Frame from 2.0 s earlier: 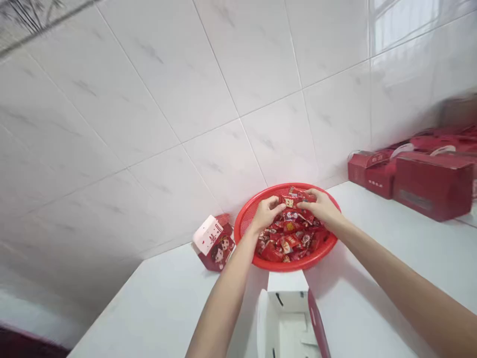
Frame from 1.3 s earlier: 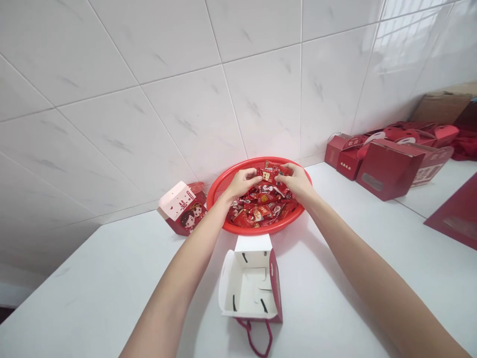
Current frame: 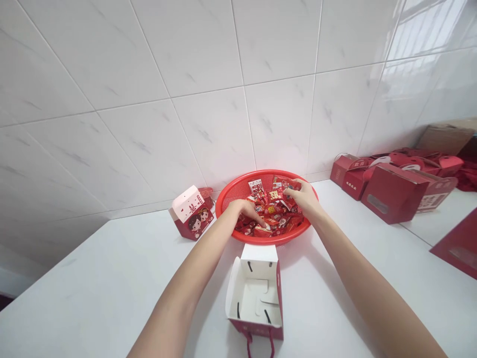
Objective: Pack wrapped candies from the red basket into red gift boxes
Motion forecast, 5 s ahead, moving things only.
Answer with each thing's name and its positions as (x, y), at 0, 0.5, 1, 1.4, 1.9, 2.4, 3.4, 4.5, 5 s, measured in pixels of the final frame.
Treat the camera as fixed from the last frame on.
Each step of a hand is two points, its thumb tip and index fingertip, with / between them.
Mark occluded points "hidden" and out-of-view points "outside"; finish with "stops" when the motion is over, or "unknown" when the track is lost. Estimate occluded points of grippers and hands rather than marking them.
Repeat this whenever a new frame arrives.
left hand: (263, 232)/(254, 222) (262, 231)/(258, 222) (259, 201)/(259, 202) (259, 198)/(259, 203) unknown

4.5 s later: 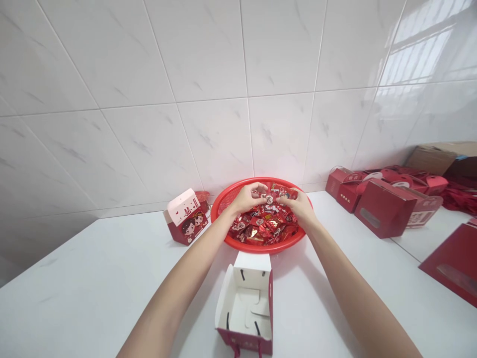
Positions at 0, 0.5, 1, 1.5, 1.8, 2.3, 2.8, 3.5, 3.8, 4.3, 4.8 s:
large red snack packet bunch: (282, 194) (287, 191) (287, 191) (288, 190) (288, 189) (290, 188) (291, 188) (291, 189) (291, 189) (288, 190) (283, 194)
red and pink patterned candy packet: hidden hidden hidden hidden hidden hidden hidden hidden (257, 205) (256, 200) (254, 196)
left hand: (267, 201)/(267, 193) (276, 212)/(269, 211) (272, 221)/(273, 213) (282, 235)/(292, 226) (279, 243)/(293, 225) (272, 238)/(279, 222) (248, 210)/(256, 200) (270, 234)/(272, 232) (272, 209)/(267, 212) (270, 204)/(264, 199) (266, 194)/(261, 192)
right hand: (276, 197)/(280, 193) (281, 193)/(286, 190) (281, 193)/(286, 190) (282, 191)/(287, 189) (281, 191)/(286, 189) (283, 190)/(288, 188) (285, 190)/(292, 188) (285, 191)/(293, 188) (285, 191)/(292, 189) (283, 192)/(289, 189) (276, 196)/(280, 191)

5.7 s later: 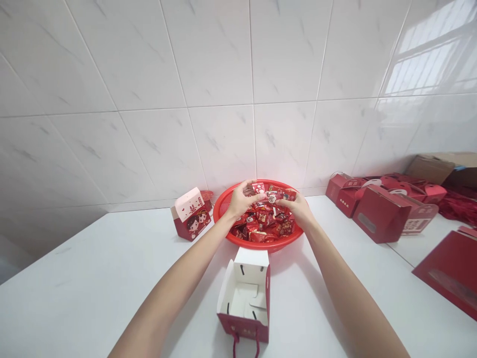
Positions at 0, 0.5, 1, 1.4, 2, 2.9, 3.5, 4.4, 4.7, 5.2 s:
red gift box with rope handles: (246, 298) (246, 298) (246, 298) (248, 303) (251, 306) (250, 305) (251, 314) (264, 308) (266, 301) (268, 296)
large red snack packet bunch: (281, 196) (277, 196) (289, 201) (246, 250) (241, 291) (246, 295) (245, 309) hidden hidden hidden
red and pink patterned candy packet: (257, 190) (251, 194) (249, 285) (248, 300) hidden hidden hidden hidden hidden hidden
left hand: (267, 197)/(259, 183) (262, 203)/(258, 187) (245, 277)/(254, 250) (229, 284)/(237, 280) (219, 311)/(238, 290) (242, 312)/(243, 283) (236, 328)/(217, 320) (248, 344)/(255, 297) (250, 315)/(247, 300) (271, 311)/(254, 291)
right hand: (274, 201)/(275, 193) (270, 200)/(270, 190) (282, 201)/(284, 191) (243, 240)/(246, 238) (237, 297)/(255, 281) (262, 293)/(267, 285) (269, 345)/(276, 295) (283, 296)/(282, 272) (286, 302)/(281, 280) (272, 316)/(266, 284)

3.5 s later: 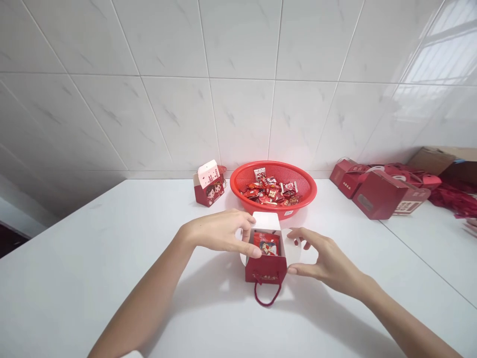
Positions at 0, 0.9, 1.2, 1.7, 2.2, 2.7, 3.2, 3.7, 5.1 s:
red gift box with rope handles: (265, 256) (275, 254) (277, 249) (278, 247) (276, 255) (276, 255) (274, 254) (287, 257) hidden
left hand: (262, 253)/(244, 252) (270, 264)/(271, 241) (269, 250)/(267, 241) (285, 249)/(271, 237) (280, 245)/(269, 239) (282, 247)/(279, 228) (282, 229)/(274, 217) (298, 244)/(304, 211) (291, 254)/(297, 241)
right hand: (285, 266)/(288, 241) (294, 241)/(294, 226) (297, 244)/(295, 228) (285, 254)/(282, 231) (296, 239)/(297, 225) (309, 239)/(299, 230) (308, 235)/(300, 217) (285, 226)/(291, 230) unknown

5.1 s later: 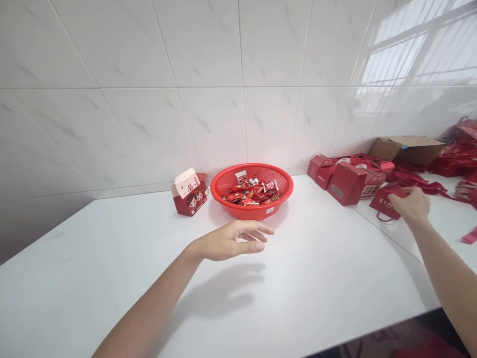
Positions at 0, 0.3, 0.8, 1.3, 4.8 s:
red gift box with rope handles: hidden (382, 197) (396, 195) (396, 195) hidden
red and pink cartoon couple gift box: (189, 193) (189, 193) (189, 193) (190, 194) (247, 241)
left hand: (267, 248)/(274, 235) (269, 250)/(276, 237) (240, 201)/(244, 198) (184, 184)/(184, 183) (247, 181)/(247, 173)

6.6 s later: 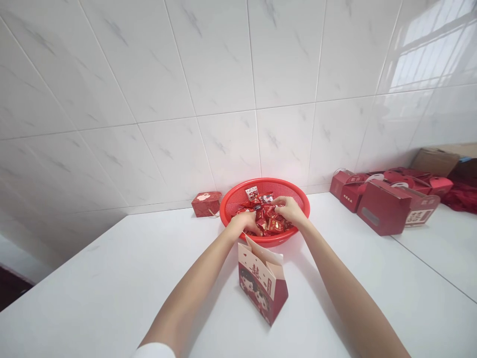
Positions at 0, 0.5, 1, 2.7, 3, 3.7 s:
small bunch of red wrapped candies: (271, 206) (269, 205) (269, 203) (280, 208) (283, 203) (275, 204)
right hand: (276, 211)/(270, 206) (274, 209)/(271, 205) (268, 208)/(270, 206) (274, 200)/(283, 202) (276, 193)/(283, 197) (274, 203)/(273, 199)

